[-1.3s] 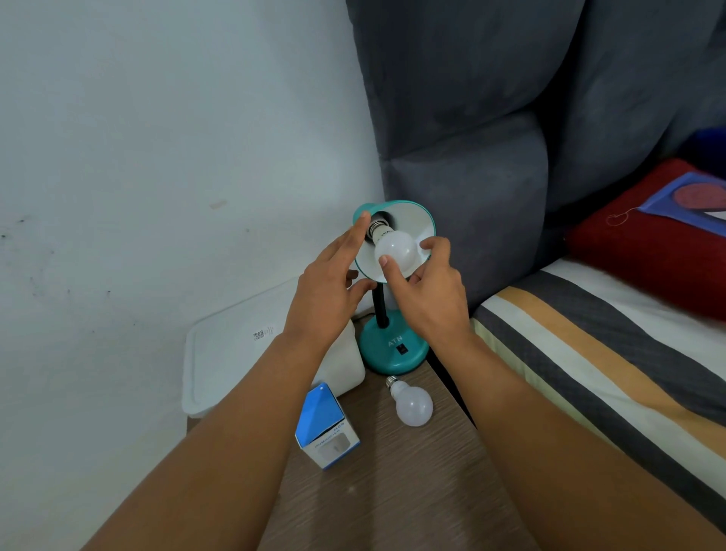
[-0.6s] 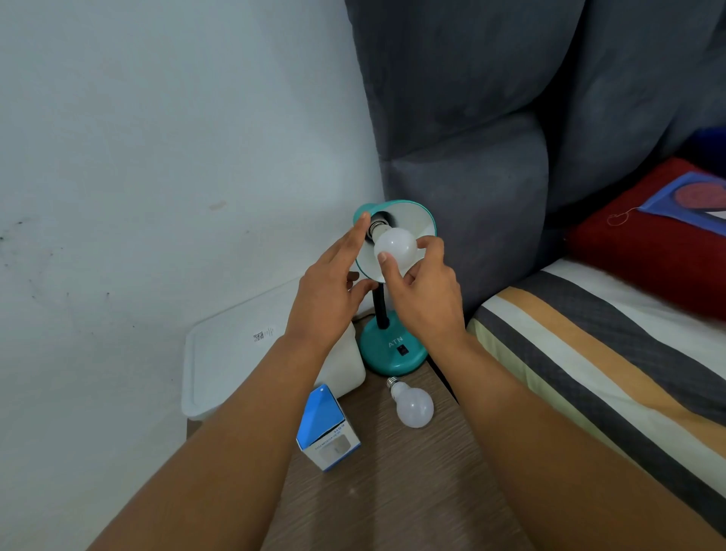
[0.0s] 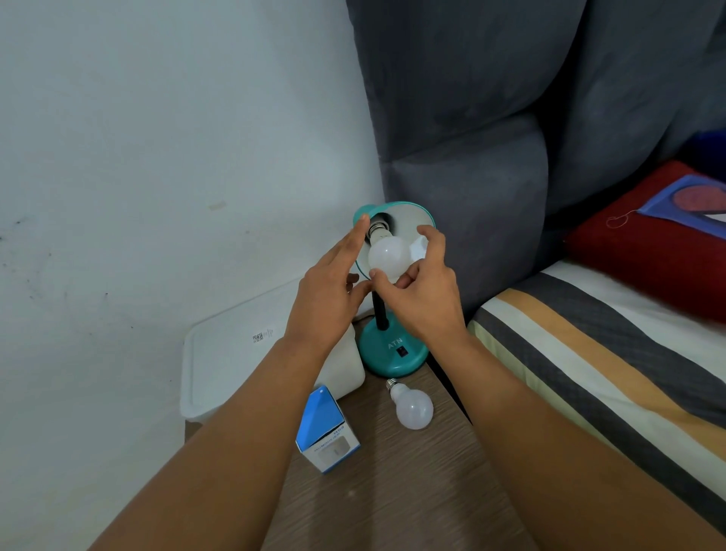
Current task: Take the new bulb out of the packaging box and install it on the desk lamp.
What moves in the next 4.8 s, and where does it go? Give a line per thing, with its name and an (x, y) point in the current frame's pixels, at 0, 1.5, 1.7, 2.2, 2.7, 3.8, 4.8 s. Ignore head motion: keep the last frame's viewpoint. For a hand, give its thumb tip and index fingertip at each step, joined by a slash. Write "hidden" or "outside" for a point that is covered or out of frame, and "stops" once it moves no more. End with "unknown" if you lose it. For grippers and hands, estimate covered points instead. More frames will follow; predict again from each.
right hand: (376, 269)/(416, 231) (381, 261)/(415, 227) (387, 253)/(413, 239) (385, 248)/(418, 230) (386, 251)/(416, 234) (384, 254)/(412, 235) (384, 261)/(417, 233)

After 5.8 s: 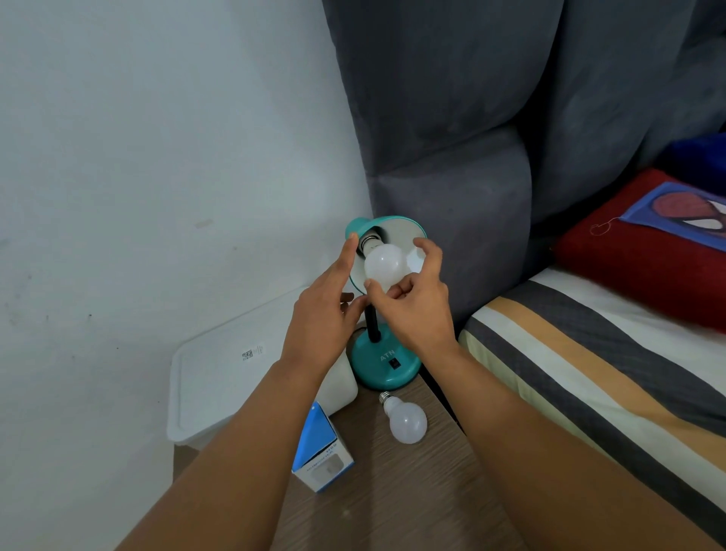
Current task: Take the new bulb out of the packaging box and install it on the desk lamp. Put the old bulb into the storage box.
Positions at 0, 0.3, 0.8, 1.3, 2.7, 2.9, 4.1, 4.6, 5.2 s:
left hand: (372, 294)/(351, 230) (373, 294)/(352, 231) (373, 294)/(351, 230) (374, 294)/(353, 231) (372, 296)/(352, 234) (371, 296)/(350, 234) (219, 424)/(166, 396) (220, 424)/(187, 384) (205, 422)/(160, 378)
right hand: (372, 279)/(411, 244) (374, 271)/(413, 246) (375, 276)/(409, 248) (377, 260)/(406, 258) (368, 265)/(402, 266) (367, 265)/(400, 270) (303, 381)/(339, 305) (301, 381)/(305, 325) (298, 376)/(302, 306)

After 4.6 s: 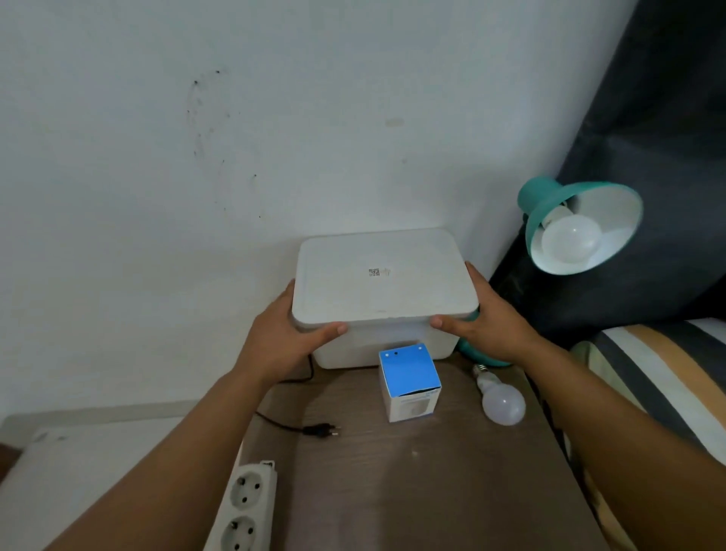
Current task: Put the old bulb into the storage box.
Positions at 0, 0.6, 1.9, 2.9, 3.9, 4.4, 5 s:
white LED light bulb: (500, 400) (500, 400) (500, 400) (500, 400) (502, 398) (520, 383) (438, 266)
white storage box lid: (382, 275) (389, 259) (451, 538) (434, 523) (436, 528) stops
left hand: (345, 325)/(322, 276) (346, 318)/(319, 260) outside outside (354, 329)/(303, 305) (333, 325)/(293, 294) (331, 324)/(291, 293)
right hand: (428, 320)/(441, 268) (437, 314)/(455, 248) outside/(555, 542) outside/(553, 520) (482, 407)/(512, 371) (504, 398)/(530, 363) (421, 279)/(452, 249)

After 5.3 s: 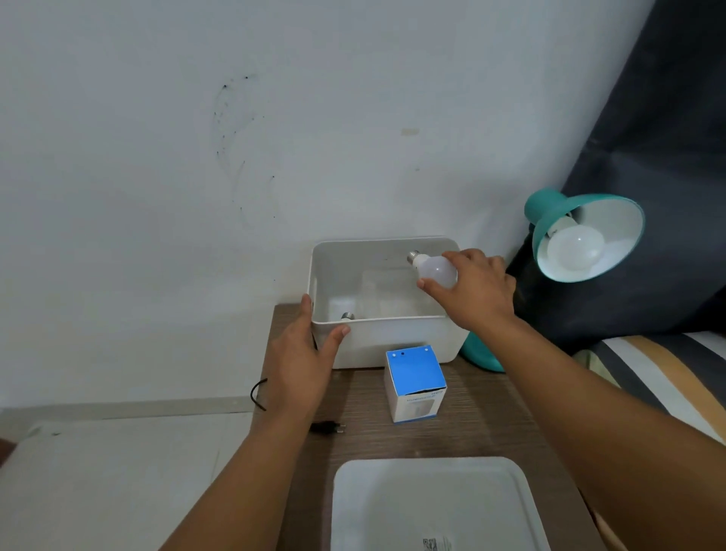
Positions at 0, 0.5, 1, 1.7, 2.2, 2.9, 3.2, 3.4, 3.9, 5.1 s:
white LED light bulb: (437, 270) (438, 280) (447, 286) (442, 286) (442, 286) (442, 286) (442, 286) hidden hidden hidden
white storage box lid: (434, 517) (434, 517) (434, 517) (434, 520) (432, 519) (435, 457) (419, 366) (408, 313) (395, 281) (393, 276)
left hand: (342, 320)/(302, 290) (343, 323)/(302, 290) (343, 335)/(297, 295) outside/(334, 500) outside/(314, 526) outside/(352, 496) (371, 486)/(343, 391) (362, 406)/(337, 325) (351, 342)/(334, 287) (297, 378)/(262, 342)
right hand: (420, 276)/(443, 255) (423, 286)/(452, 275) (444, 290)/(461, 258) outside/(519, 480) outside/(547, 517) outside/(560, 451) (506, 467)/(524, 360) (484, 390)/(503, 303) (451, 337)/(457, 279) (431, 356)/(448, 303)

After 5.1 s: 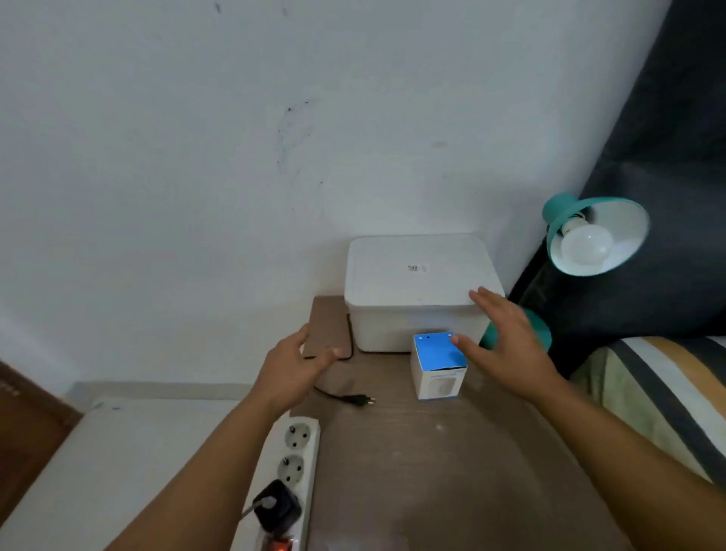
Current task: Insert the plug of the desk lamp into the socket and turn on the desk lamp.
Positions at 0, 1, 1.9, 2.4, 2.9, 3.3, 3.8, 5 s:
black lamp plug with cord: (357, 400) (357, 400) (353, 399) (330, 401) (300, 425) (302, 432) (300, 437) (297, 436)
left hand: (338, 349)/(308, 320) (302, 469)/(305, 412) (294, 474)/(293, 411) (296, 473)/(292, 410) (296, 472)/(294, 413) (298, 472)/(295, 412) (297, 471)/(294, 411) (334, 417)/(326, 375)
right hand: (454, 336)/(470, 292) (385, 374)/(392, 350) (344, 405)/(350, 386) (333, 398)/(327, 390) (307, 422)/(301, 419) (308, 425)/(303, 418) (294, 438)/(299, 429) (395, 446)/(390, 430)

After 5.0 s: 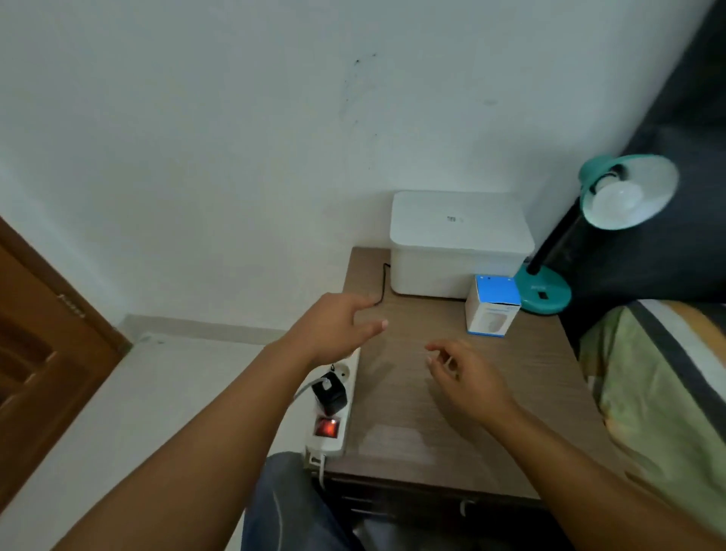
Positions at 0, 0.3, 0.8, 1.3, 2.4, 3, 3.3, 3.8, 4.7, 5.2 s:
left hand: (386, 320)/(377, 293) (485, 381)/(471, 350) (556, 363)/(544, 330) (541, 339)/(527, 305) stops
right hand: (429, 357)/(424, 347) (510, 386)/(504, 371) (571, 361)/(572, 342) (543, 322)/(552, 297) (548, 317)/(548, 293) (543, 319)/(550, 293) (543, 319)/(550, 292) (543, 316)/(550, 292) stops

